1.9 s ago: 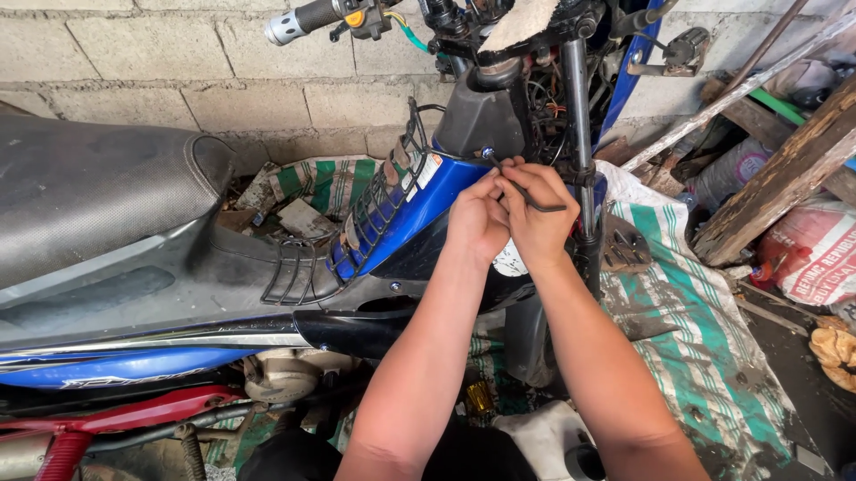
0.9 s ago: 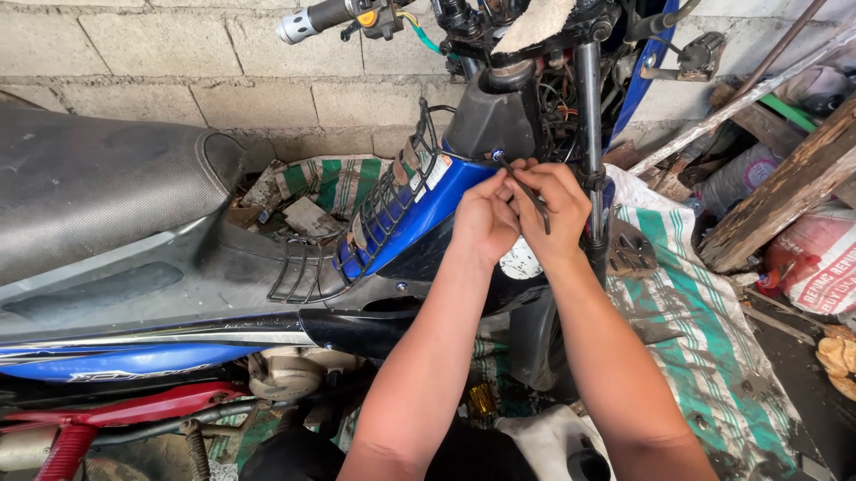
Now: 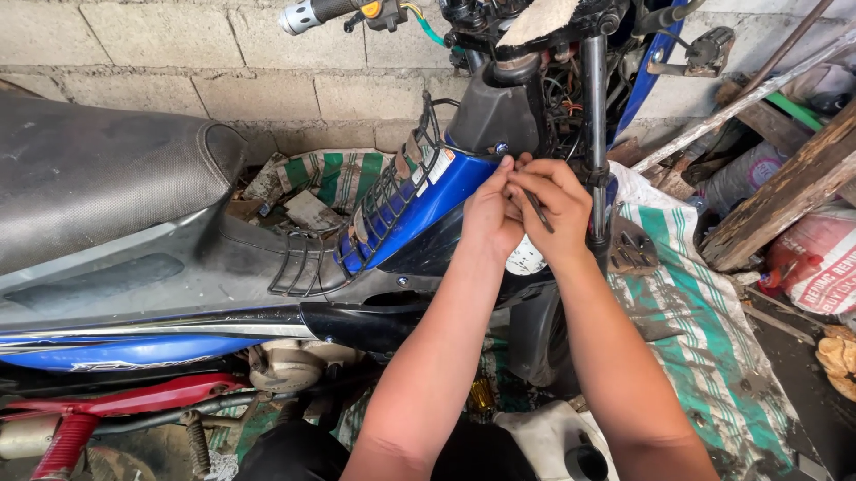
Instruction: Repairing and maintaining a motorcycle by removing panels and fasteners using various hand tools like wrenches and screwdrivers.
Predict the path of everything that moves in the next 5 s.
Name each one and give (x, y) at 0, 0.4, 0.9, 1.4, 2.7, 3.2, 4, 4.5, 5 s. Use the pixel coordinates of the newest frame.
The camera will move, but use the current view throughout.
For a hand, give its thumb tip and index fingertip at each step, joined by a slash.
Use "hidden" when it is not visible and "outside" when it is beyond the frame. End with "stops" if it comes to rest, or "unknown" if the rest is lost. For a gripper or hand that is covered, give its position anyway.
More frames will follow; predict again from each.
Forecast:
black L-shaped hex key: (532, 202) (529, 184) (534, 197) (533, 190) (534, 187) (540, 185) (527, 184) stops
left hand: (508, 159)/(522, 159) (502, 181)/(500, 174) (498, 149)/(499, 144) (479, 165)/(481, 136) (510, 156)/(525, 148) (513, 155)/(526, 150) (516, 160)/(531, 159) stops
right hand: (508, 179)/(508, 173) (509, 171)/(521, 167) (505, 166)/(516, 168) (513, 168)/(521, 168) (506, 168)/(515, 167) (539, 213)/(571, 186) (544, 239)/(523, 211) (517, 212)/(532, 204) (519, 207)/(533, 202)

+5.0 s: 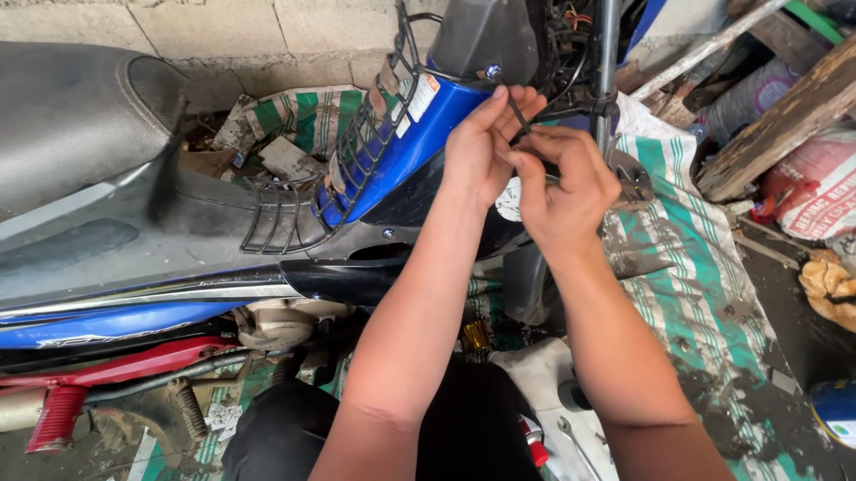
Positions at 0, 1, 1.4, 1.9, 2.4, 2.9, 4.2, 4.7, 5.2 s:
black L-shaped hex key: (519, 118) (526, 265) outside hidden hidden hidden outside outside outside
left hand: (504, 88)/(522, 85) (504, 250)/(519, 266) (619, 434)/(620, 416) outside outside outside outside outside outside
right hand: (516, 146)/(531, 139) (549, 286)/(530, 296) outside unknown

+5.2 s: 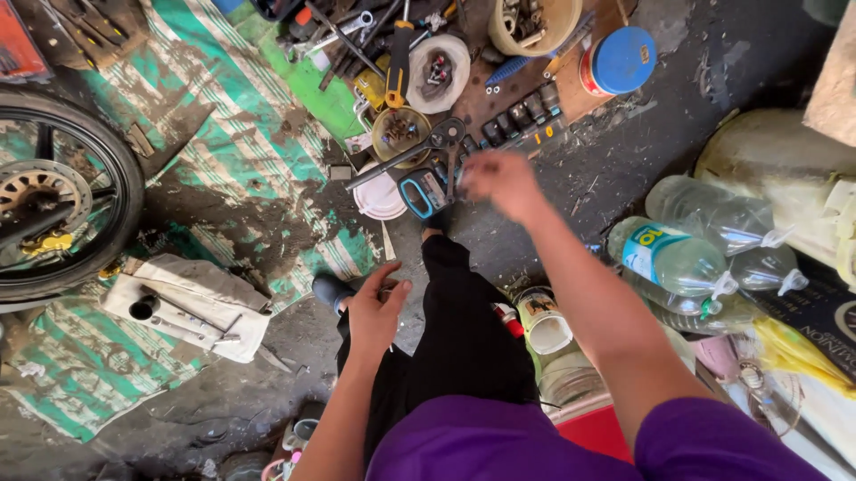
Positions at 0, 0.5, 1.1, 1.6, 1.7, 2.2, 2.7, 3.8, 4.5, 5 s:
black L-shaped hex key: (391, 346) (333, 386) outside outside outside outside outside outside outside outside
blue-headed bolt: (429, 217) (353, 369) outside outside outside outside outside outside outside outside
left hand: (407, 287)/(398, 269) (355, 380)/(346, 370) outside outside outside outside outside outside outside outside
right hand: (468, 177)/(462, 167) (358, 359)/(348, 353) outside outside outside outside outside outside outside outside

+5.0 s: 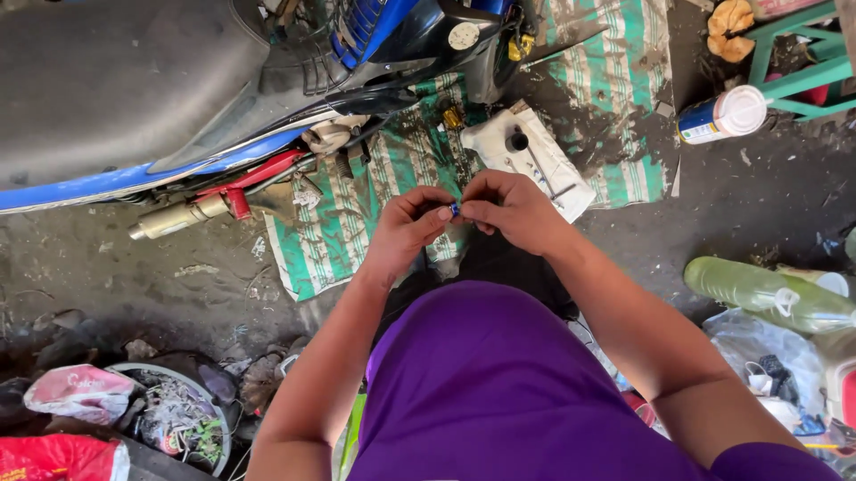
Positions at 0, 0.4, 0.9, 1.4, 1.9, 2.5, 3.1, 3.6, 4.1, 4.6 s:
black L-shaped hex key: (425, 257) (418, 251) (441, 220) (457, 190) (462, 185) hidden hidden hidden hidden hidden
blue-headed bolt: (455, 208) (444, 206) (473, 185) (487, 154) (478, 147) (485, 122) (357, 5) (358, 59) (344, 62) (311, 40)
blue-headed bolt: (497, 193) (471, 200) (489, 182) (505, 166) (519, 151) (464, 107) (394, 50) (386, 58) (380, 65) (373, 71)
left hand: (450, 212)/(451, 201) (437, 208)/(441, 199) (466, 190)/(467, 181) (480, 159)/(482, 152) (473, 147)/(474, 140) (479, 118)/(489, 113) (347, 8)/outside (347, 41)/(357, 31) (336, 54)/(340, 44) (311, 43)/(310, 42)
right hand: (462, 205)/(462, 204) (449, 211)/(451, 194) (480, 180)/(484, 178) (501, 144)/(495, 149) (506, 153)/(499, 143) (495, 139)/(480, 136) (412, 29)/(383, 29) (371, 68)/(368, 71) (354, 62)/(356, 69) (375, 78)/(361, 71)

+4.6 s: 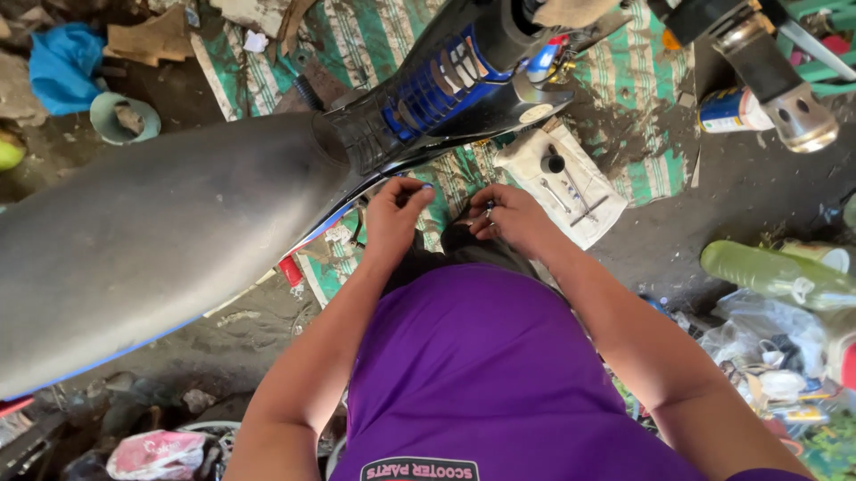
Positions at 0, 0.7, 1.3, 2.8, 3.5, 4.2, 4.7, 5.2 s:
black L-shaped hex key: hidden (308, 309) (372, 227) hidden (432, 145) stops
blue-headed bolt: (428, 187) (279, 257) (357, 174) hidden hidden hidden hidden hidden
blue-headed bolt: (490, 207) (266, 183) hidden hidden hidden hidden hidden hidden
left hand: (430, 193)/(424, 187) (281, 263)/(281, 263) (358, 179)/(358, 178) (378, 53)/(379, 61) (390, 79)/(384, 73) (407, 101)/(402, 102) (356, 87)/(347, 88) unknown
right hand: (494, 217)/(474, 204) (261, 192)/(254, 188) (428, 204)/(412, 204) (403, 156)/(405, 166) (418, 134)/(420, 140) (426, 132)/(428, 140) (427, 134)/(426, 142) (426, 134)/(423, 145)

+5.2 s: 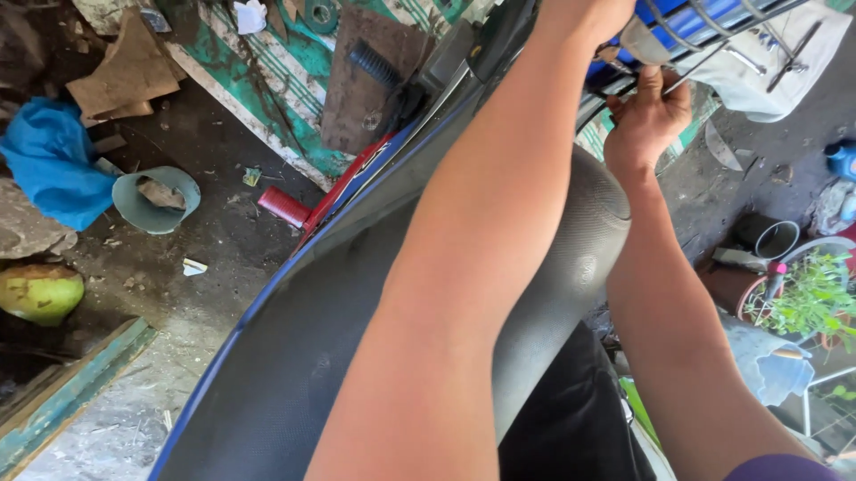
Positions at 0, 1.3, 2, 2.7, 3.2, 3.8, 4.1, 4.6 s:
black L-shaped hex key: (686, 75) (631, 245) (647, 264) (636, 267) (629, 269) outside outside outside
blue-headed bolt: hidden (559, 58) (583, 38) (604, 33) (603, 33) (594, 31) (598, 33) (601, 31)
right hand: (656, 63)/(648, 83) (632, 259)/(622, 275) (645, 272)/(646, 292) (635, 277)/(639, 297) (627, 278)/(634, 298) outside/(745, 3) outside outside

